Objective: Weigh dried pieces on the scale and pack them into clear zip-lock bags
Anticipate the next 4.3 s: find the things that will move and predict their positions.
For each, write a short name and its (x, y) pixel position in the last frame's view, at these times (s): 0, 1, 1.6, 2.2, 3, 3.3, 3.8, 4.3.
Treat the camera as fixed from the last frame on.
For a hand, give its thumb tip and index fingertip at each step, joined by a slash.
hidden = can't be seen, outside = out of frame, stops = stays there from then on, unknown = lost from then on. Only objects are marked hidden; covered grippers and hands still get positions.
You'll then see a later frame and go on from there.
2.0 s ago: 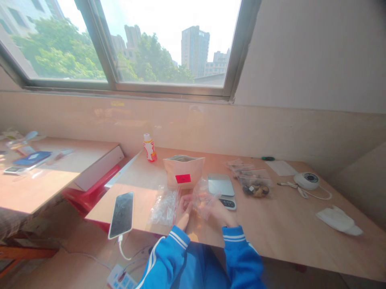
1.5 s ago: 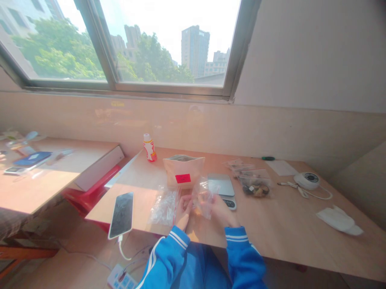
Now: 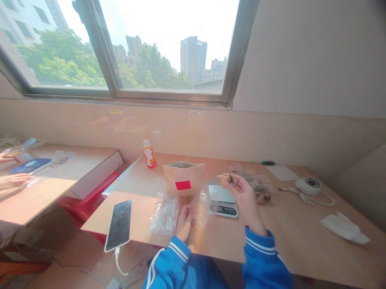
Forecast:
clear zip-lock bag: (201, 210) (197, 212) (204, 212) (216, 218) (168, 215) stops
clear zip-lock bag: (261, 193) (261, 193) (261, 193) (261, 193) (259, 192) (261, 199) (252, 195) (212, 219)
dried brown pieces: (226, 178) (179, 167) hidden hidden hidden hidden hidden hidden
left hand: (194, 209)/(195, 208) (195, 208)/(195, 210) (197, 209)/(197, 208) (199, 212)/(202, 206) (161, 199)/(151, 196) (160, 199)/(154, 193) (177, 214)/(175, 208) (202, 204)/(202, 211)
right hand: (225, 183)/(226, 176) (183, 172)/(177, 166) (217, 195)/(220, 191) (223, 196)/(220, 194) (249, 194)/(253, 187) (257, 203)/(259, 198) (256, 203)/(256, 197) (219, 215)/(210, 215)

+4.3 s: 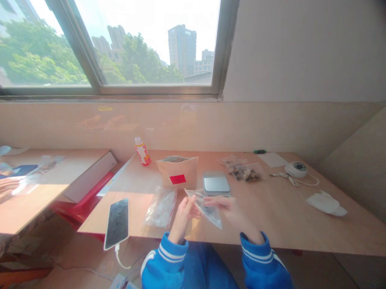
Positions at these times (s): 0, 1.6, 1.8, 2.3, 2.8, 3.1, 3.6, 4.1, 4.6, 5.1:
clear zip-lock bag: (205, 207) (207, 202) (201, 196) (191, 198) (192, 198) (190, 197) stops
dried brown pieces: hidden hidden hidden hidden (199, 196) (199, 191) (201, 168) (172, 159) (172, 164) (173, 164)
left hand: (196, 195)/(198, 201) (207, 210)/(204, 198) (202, 202)/(197, 193) (194, 202)/(191, 195) stops
right hand: (213, 203)/(205, 204) (215, 188)/(212, 183) (212, 190)/(207, 190) (197, 198)/(192, 196) (197, 197)/(194, 197) (201, 192)/(199, 188) (201, 170)/(201, 165) (176, 160)/(171, 157) (174, 165)/(172, 162) (174, 165)/(172, 162)

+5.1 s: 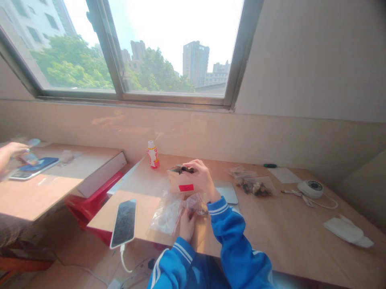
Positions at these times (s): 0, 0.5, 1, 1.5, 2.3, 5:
left hand: (198, 211)/(197, 203) (198, 210)/(197, 203) (199, 211)/(197, 203) (198, 211)/(197, 204) (199, 210)/(197, 203) (184, 205)/(186, 198)
right hand: (185, 171)/(183, 167) (184, 171)/(184, 168) (187, 168)/(185, 169) (198, 158)/(193, 160) (190, 155)/(189, 159) (200, 215)/(198, 214)

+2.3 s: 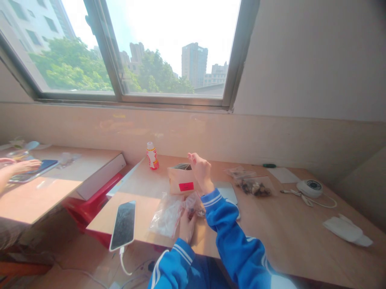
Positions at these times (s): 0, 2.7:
left hand: (198, 211)/(197, 204) (184, 206)/(186, 199)
right hand: (189, 155)/(189, 160) (200, 216)/(197, 215)

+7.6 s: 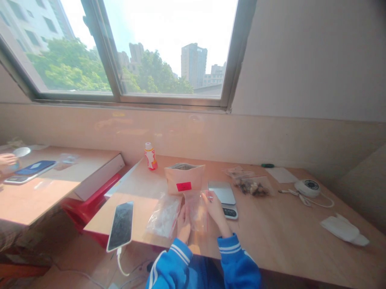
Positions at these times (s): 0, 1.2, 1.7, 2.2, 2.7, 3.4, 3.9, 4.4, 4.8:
clear zip-lock bag: (196, 210) (191, 214) (167, 214) stops
clear zip-lock bag: (259, 188) (259, 188) (259, 186) (264, 198) (217, 204) (204, 207) (222, 208) (216, 215) (207, 211)
left hand: (189, 206)/(191, 201) (183, 210)/(182, 207) (159, 208)/(156, 201) (178, 212)/(180, 209) (201, 204)/(207, 209) (210, 212)/(210, 216) (213, 218)/(214, 231) (210, 224)/(208, 206) (206, 218)/(198, 202)
right hand: (204, 192)/(205, 191) (213, 190)/(209, 189) (250, 192)/(250, 187) (267, 202)/(268, 201) (226, 210)/(222, 212) (213, 216)/(210, 216) (236, 202)/(236, 205) (231, 200)/(225, 202) (216, 207)/(212, 202)

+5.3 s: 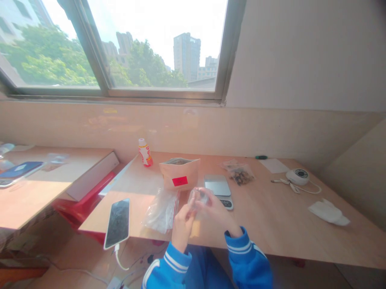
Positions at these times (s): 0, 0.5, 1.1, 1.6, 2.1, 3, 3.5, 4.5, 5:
clear zip-lock bag: (198, 200) (193, 201) (191, 202) (187, 205) (186, 204) (184, 200) (182, 199) (188, 201) (186, 205)
dried brown pieces: hidden (205, 188) (193, 153) (176, 163) (180, 162) hidden hidden hidden hidden
dried brown pieces: hidden hidden hidden hidden hidden hidden (191, 199) (194, 190) (179, 156)
left hand: (198, 210)/(195, 197) (192, 207)/(189, 199) (192, 208)/(183, 197) (192, 207)/(179, 197) (189, 206)/(178, 195) (187, 206)/(175, 192) (176, 201)/(174, 190) (176, 201)/(182, 191) (173, 204)/(179, 194)
right hand: (197, 202)/(195, 190) (204, 190)/(205, 182) (193, 156)/(193, 148) (178, 170)/(170, 166) (181, 164)/(177, 157) (193, 195)/(189, 185) (193, 200)/(187, 190) (196, 194)/(193, 188) (185, 160)/(182, 157)

